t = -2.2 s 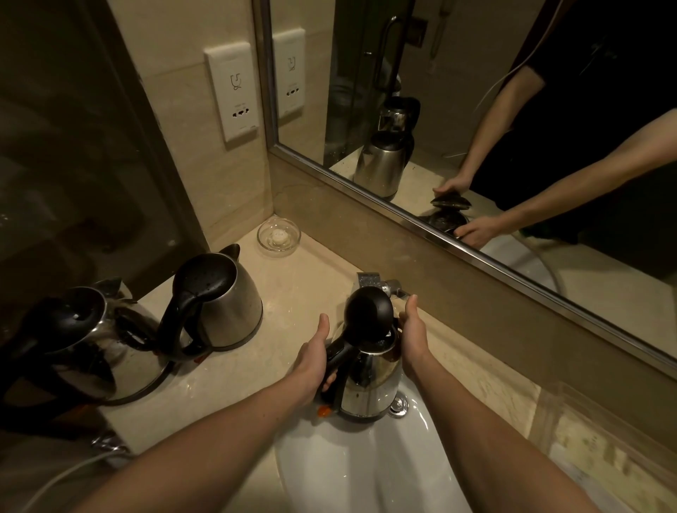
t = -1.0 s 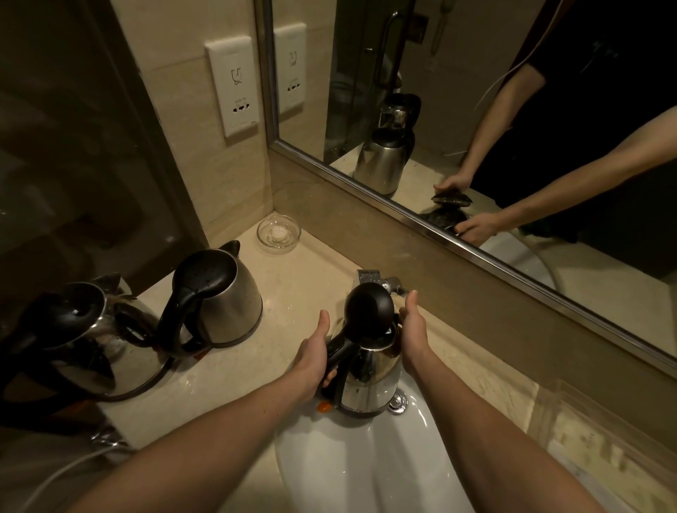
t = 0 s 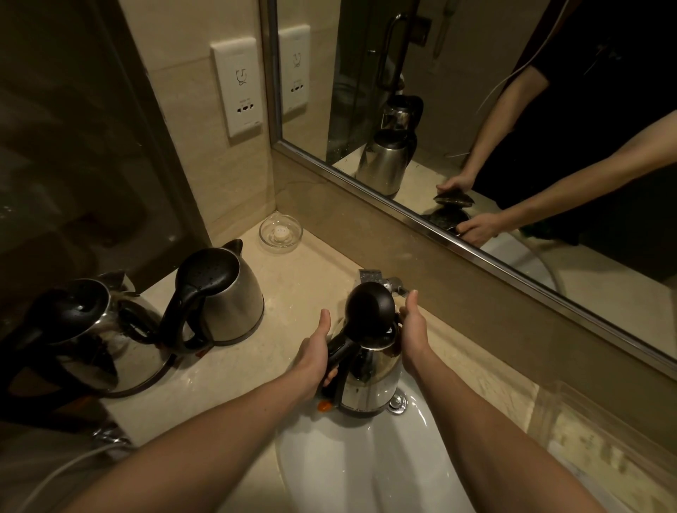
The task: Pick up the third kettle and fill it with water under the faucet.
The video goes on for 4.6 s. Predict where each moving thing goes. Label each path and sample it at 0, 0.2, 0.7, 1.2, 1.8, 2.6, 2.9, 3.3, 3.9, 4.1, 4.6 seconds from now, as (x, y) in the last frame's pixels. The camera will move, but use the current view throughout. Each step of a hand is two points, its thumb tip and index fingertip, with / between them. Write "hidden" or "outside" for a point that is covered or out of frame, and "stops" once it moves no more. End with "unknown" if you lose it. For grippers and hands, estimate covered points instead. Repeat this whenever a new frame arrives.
polished steel kettle with black lid: (368, 353) (368, 354) (368, 353) (368, 352) (369, 353) (366, 355) (364, 357) (362, 364) (359, 393) (356, 409) (324, 442)
left hand: (327, 311)/(340, 359) (327, 311)/(339, 358) (327, 309)/(338, 358) (328, 309)/(340, 358) (329, 311)/(345, 356) (325, 311)/(338, 362) (325, 310)/(338, 360) (321, 316)/(334, 363) (317, 340)/(328, 384) (312, 350)/(322, 406) (269, 378)/(292, 435)
right hand: (414, 292)/(393, 307) (413, 292)/(391, 312) (414, 292)/(393, 303) (416, 289)/(410, 302) (419, 290)/(415, 293) (415, 290)/(413, 296) (414, 290)/(406, 297) (397, 290)/(404, 296) (393, 328)/(404, 329) (396, 345)/(403, 344) (376, 361)/(381, 358)

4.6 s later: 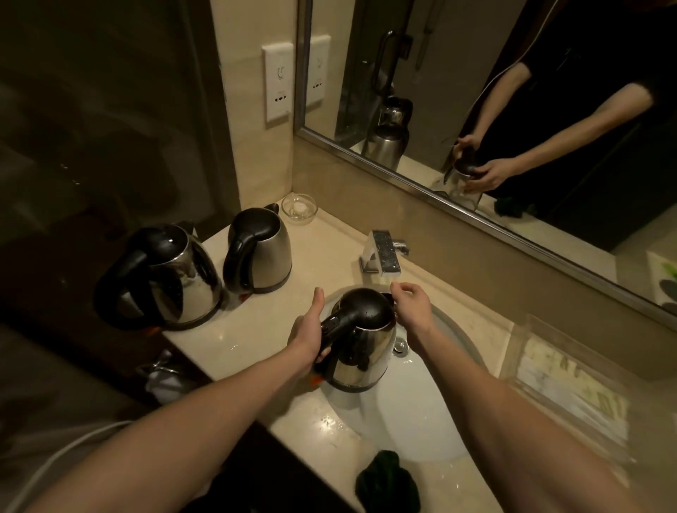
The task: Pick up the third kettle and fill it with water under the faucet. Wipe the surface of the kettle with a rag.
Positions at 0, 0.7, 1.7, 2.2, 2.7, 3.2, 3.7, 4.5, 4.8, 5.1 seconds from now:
polished steel kettle with black lid: (359, 341) (299, 381) (291, 394) (295, 391) (290, 390) (293, 382) (284, 358) (276, 330) (277, 326) (280, 324)
dark green rag: (387, 483) (387, 483) (385, 483) (381, 476) (344, 407) (323, 426) (298, 379) (297, 374) (309, 368) (303, 368)
left hand: (319, 290)/(336, 332) (258, 327)/(259, 378) (263, 350)/(264, 402) (264, 351)/(268, 397) (262, 346)/(262, 396) (258, 342)/(264, 385) (237, 325)/(255, 364) (233, 301)/(247, 335) (233, 294)/(246, 329) (238, 295)/(250, 319)
right hand: (394, 283)/(396, 286) (357, 321)/(351, 326) (401, 445)/(388, 452) (411, 435)/(384, 455) (369, 395)/(338, 391) (343, 418)/(331, 417) (332, 374)/(293, 370) (334, 339)/(299, 359) (325, 338)/(308, 359) (335, 338)/(305, 355)

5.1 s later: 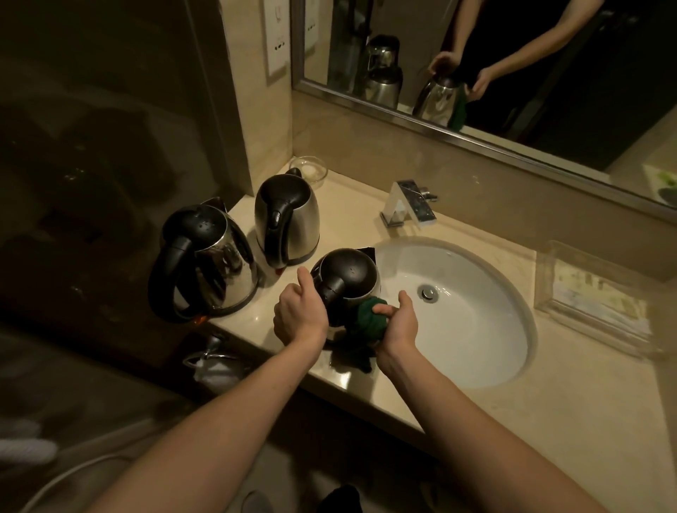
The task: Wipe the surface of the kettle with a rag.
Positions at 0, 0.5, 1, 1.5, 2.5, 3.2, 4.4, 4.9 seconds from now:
dark green rag: (363, 328) (354, 331) (341, 329) (352, 332) (366, 318) (372, 315) (383, 292) (376, 299)
left hand: (298, 266)/(311, 289) (293, 265)/(312, 300) (296, 264)/(313, 296) (295, 260)/(307, 298) (304, 244)/(307, 282) (289, 244)/(308, 272) (286, 232)/(302, 265) (289, 231)/(301, 265)
right hand: (397, 292)/(376, 314) (386, 300)/(370, 319) (379, 298)/(347, 315) (392, 295)/(375, 317) (402, 266)/(395, 291) (400, 262)/(390, 283) (398, 235)/(366, 258) (385, 230)/(355, 259)

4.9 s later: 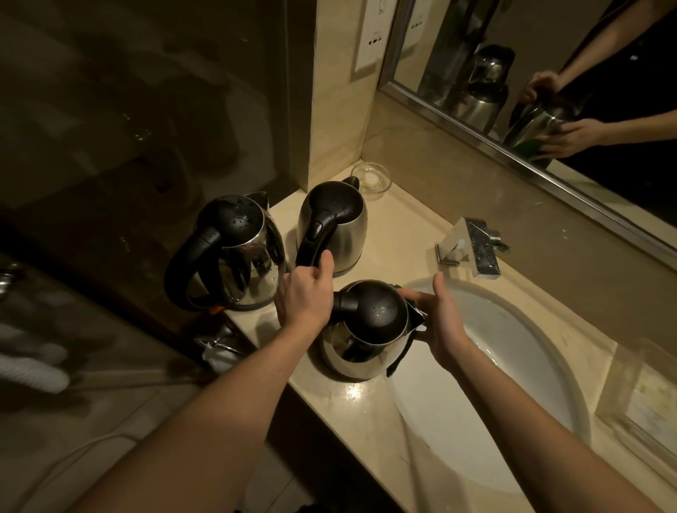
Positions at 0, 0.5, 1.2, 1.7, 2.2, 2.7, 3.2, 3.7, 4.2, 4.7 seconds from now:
polished steel kettle with black lid: (365, 328) (365, 326) (366, 328) (366, 327) (350, 331) (345, 335) (365, 328) (366, 328) (400, 289) (426, 258)
dark green rag: (402, 350) (410, 317) (349, 281) (355, 279) (371, 282) (380, 302) (375, 277) (385, 373) (386, 338) (397, 315)
left hand: (325, 250)/(327, 291) (318, 249)/(326, 288) (321, 249)/(326, 290) (320, 248)/(325, 289) (300, 236)/(316, 270) (306, 239)/(315, 271) (306, 241)/(308, 267) (309, 240)/(324, 276) (346, 240)/(363, 272) (376, 210)/(389, 243)
right hand: (435, 275)/(391, 296) (410, 253)/(373, 281) (378, 241)/(354, 280) (387, 240)/(358, 275) (366, 324)/(368, 284) (344, 372)/(354, 318) (408, 249)/(374, 276) (421, 341)/(388, 344) (423, 310)/(397, 315) (431, 275)/(418, 271)

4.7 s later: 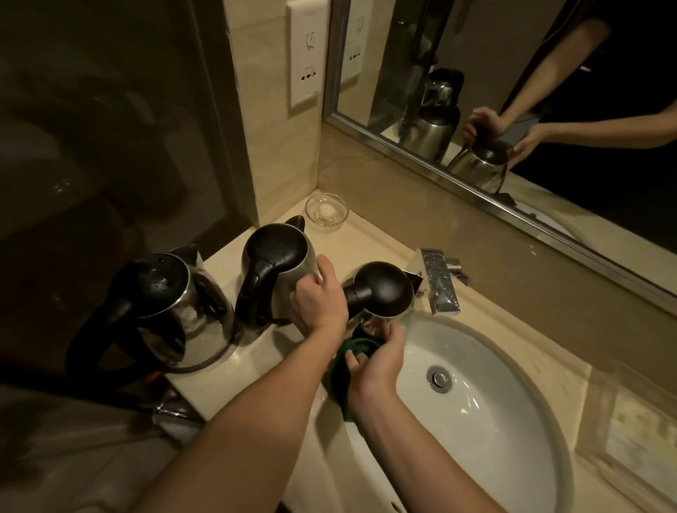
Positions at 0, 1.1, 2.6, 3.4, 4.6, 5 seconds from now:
polished steel kettle with black lid: (378, 301) (371, 240) (362, 255) stops
brushed steel kettle with black lid: (277, 272) (277, 272) (281, 294) (285, 340) (284, 340) (281, 346)
dark green rag: (349, 370) (368, 328) (321, 339) (320, 410) (304, 395) (278, 398)
left hand: (317, 255)/(336, 289) (330, 225)/(331, 242) (239, 273)/(260, 311) (236, 324)/(254, 352) (233, 307)/(250, 335) (227, 310)/(251, 336)
right hand: (384, 321)/(370, 317) (406, 254)/(387, 260) (344, 317)/(330, 317) (300, 346)/(276, 343) (306, 335)/(281, 330) (324, 340)/(296, 337)

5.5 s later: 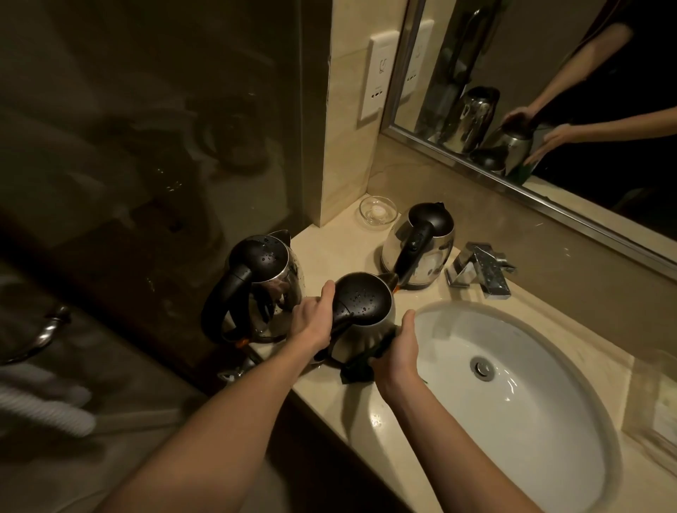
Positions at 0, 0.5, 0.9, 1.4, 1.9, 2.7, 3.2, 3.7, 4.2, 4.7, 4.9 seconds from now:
brushed steel kettle with black lid: (360, 318) (359, 320) (359, 319) (363, 320) (364, 328) (363, 336) (364, 337) (364, 339) (366, 341) (357, 349) (345, 354)
dark green rag: (365, 364) (377, 359) (383, 358) (385, 359) (389, 370) (399, 361) (399, 367) (398, 371) (396, 373) (370, 291) (377, 316)
right hand: (405, 304)/(376, 313) (410, 295)/(380, 306) (410, 287)/(379, 300) (421, 292)/(394, 306) (430, 295)/(392, 306) (429, 285)/(385, 299) (417, 275)/(378, 297) (390, 266)/(360, 297) (359, 274)/(345, 308) (360, 313)/(356, 290) (328, 399)/(344, 333)

